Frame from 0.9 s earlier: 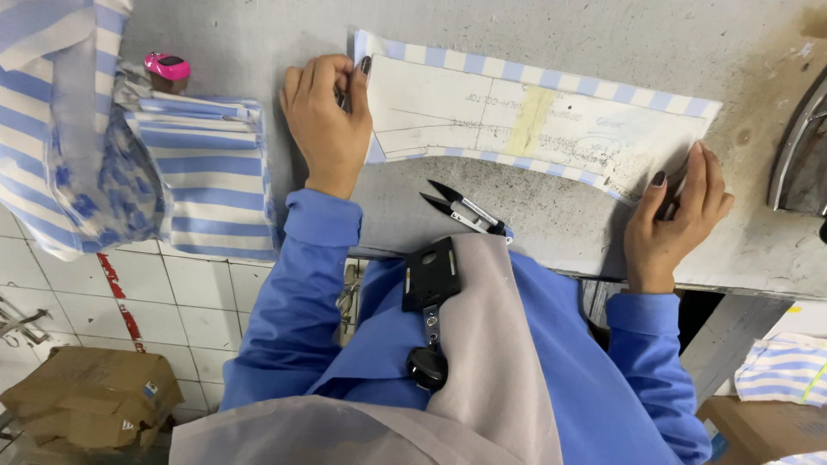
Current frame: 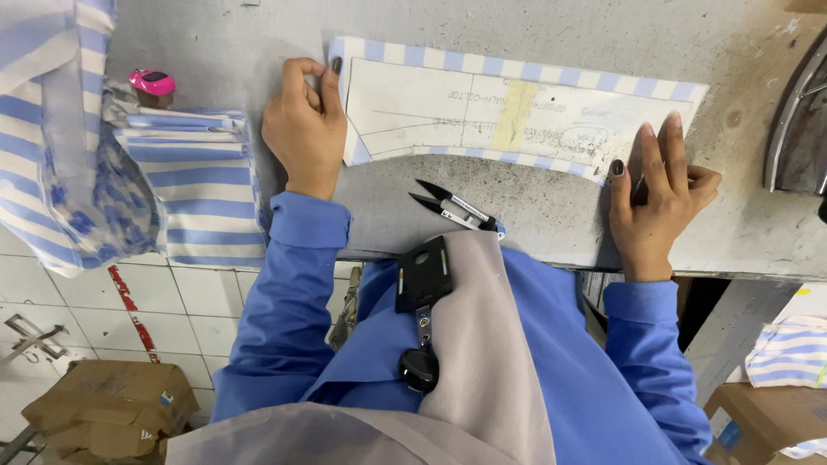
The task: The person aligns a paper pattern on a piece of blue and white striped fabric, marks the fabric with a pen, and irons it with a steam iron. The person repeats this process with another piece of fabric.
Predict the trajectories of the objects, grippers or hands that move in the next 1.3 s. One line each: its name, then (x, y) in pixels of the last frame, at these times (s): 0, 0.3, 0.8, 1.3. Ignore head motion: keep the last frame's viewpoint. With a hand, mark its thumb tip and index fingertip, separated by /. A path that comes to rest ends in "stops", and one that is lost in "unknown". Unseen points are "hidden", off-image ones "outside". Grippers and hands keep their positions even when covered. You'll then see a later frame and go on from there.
left hand: (323, 73)/(319, 78) (353, 95)/(324, 93) (358, 91)/(328, 92) (331, 100)/(320, 102)
right hand: (627, 161)/(642, 130) (626, 164)/(644, 133) (626, 161)/(645, 131) (646, 169)/(680, 131)

